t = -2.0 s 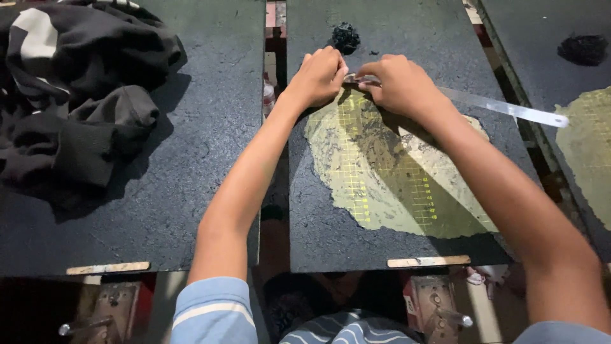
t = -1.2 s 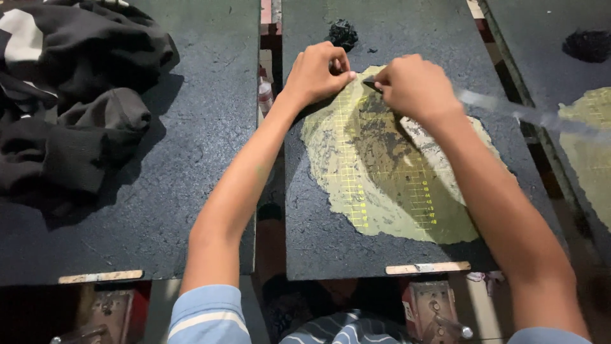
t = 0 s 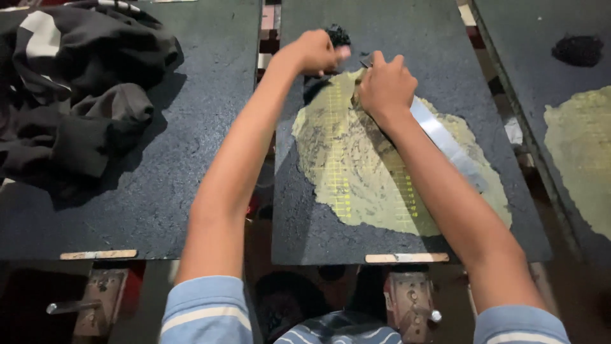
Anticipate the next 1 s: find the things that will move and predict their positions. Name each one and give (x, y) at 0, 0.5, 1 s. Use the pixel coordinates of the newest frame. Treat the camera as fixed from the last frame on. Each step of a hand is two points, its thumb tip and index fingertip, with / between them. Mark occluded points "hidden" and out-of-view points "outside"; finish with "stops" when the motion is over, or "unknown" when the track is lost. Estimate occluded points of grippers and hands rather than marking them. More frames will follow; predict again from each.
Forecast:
left hand: (349, 54)/(326, 66) (344, 68)/(326, 68) (340, 60)/(331, 57)

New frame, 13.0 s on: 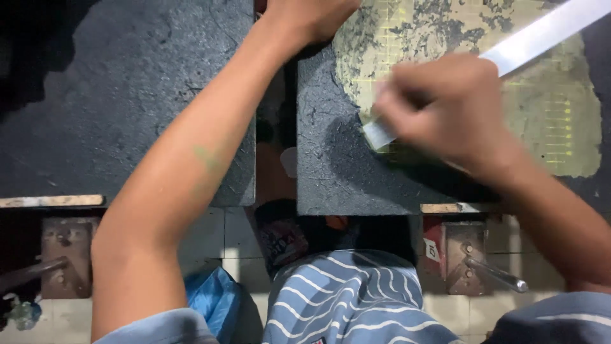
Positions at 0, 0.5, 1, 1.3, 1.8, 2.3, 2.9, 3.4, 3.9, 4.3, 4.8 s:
long steel ruler: (506, 57) (513, 67) (564, 72) (555, 82) (548, 84) (522, 70) (532, 81) (531, 167) (541, 143) (540, 118) (538, 121)
right hand: (386, 84)/(413, 114) (383, 123)/(382, 87) (448, 47)/(449, 28) (447, 41)/(452, 23) (430, 50)/(436, 33) (401, 91)/(416, 71) (413, 129)/(406, 119) (395, 148)/(385, 127) (401, 146)/(385, 135) (404, 140)/(385, 125) (403, 140)/(386, 128)

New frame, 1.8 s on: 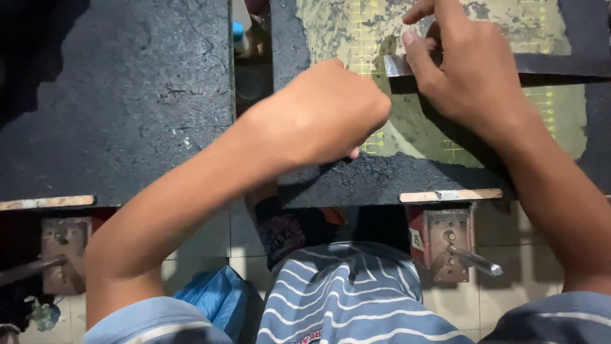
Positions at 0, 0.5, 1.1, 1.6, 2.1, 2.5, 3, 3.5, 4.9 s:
long steel ruler: (527, 65) (500, 53) (508, 62) (511, 150) (519, 124) (517, 99) (515, 103) (529, 93) (524, 95)
left hand: (347, 134)/(330, 138) (350, 109)/(360, 126) (351, 109)/(348, 138) (352, 111)/(351, 133) (360, 109)/(353, 132) (355, 111)/(352, 129) (359, 115)/(354, 126) (362, 118)/(356, 135) (345, 120)/(342, 153)
right hand: (408, 38)/(414, 21) (382, 80)/(396, 60) (395, 118)/(387, 108) (378, 137)/(368, 118) (382, 134)/(367, 125) (386, 129)/(366, 115) (385, 129)/(367, 118) (409, 107)/(387, 90) (384, 91)/(378, 74)

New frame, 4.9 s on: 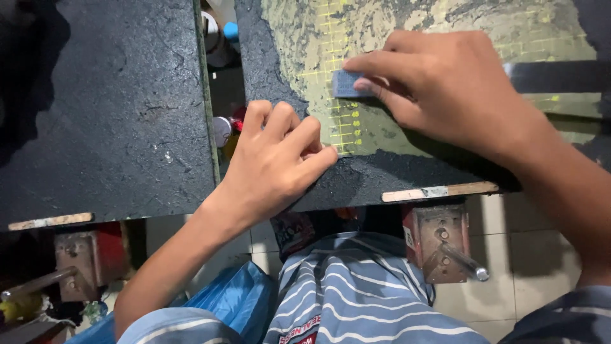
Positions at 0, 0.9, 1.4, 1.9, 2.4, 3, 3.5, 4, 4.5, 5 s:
long steel ruler: (511, 77) (488, 96) (480, 95) (479, 88) (469, 83) (468, 66) (473, 79) (464, 94) (480, 85) (496, 83)
left hand: (310, 124)/(312, 159) (324, 134)/(301, 166) (320, 131)/(296, 163) (313, 126)/(296, 160) (310, 130)/(320, 138) (300, 157)/(319, 140) (331, 176)/(315, 158) (321, 154)/(306, 143) (321, 128)/(323, 146) (325, 145)/(315, 158)
right hand: (358, 87)/(350, 69) (342, 124)/(338, 110) (349, 139)/(341, 126) (364, 149)/(348, 136) (348, 142)/(330, 122) (353, 111)/(344, 90) (341, 123)/(336, 106) (335, 119)/(331, 96) (337, 103)/(336, 78) (342, 96)/(340, 73)

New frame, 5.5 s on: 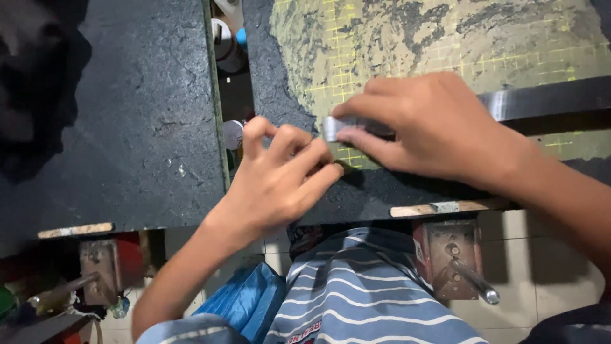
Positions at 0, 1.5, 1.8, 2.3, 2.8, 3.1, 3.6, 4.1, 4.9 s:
long steel ruler: (498, 105) (479, 128) (481, 119) (485, 108) (485, 106) (487, 74) (522, 69) (524, 87) (529, 81)
left hand: (331, 150)/(324, 170) (319, 196)/(331, 177) (329, 206)/(330, 174) (309, 199)/(327, 173) (302, 199)/(325, 172) (356, 199)/(340, 144) (358, 170)/(342, 171) (326, 165)/(340, 173) (352, 170)/(345, 174)
right hand: (341, 137)/(341, 119) (345, 158)/(334, 133) (359, 166)/(348, 148) (370, 162)/(352, 149) (376, 165)/(355, 151) (384, 95)/(380, 67) (382, 77)/(392, 51) (369, 133)/(362, 113) (372, 113)/(368, 87)

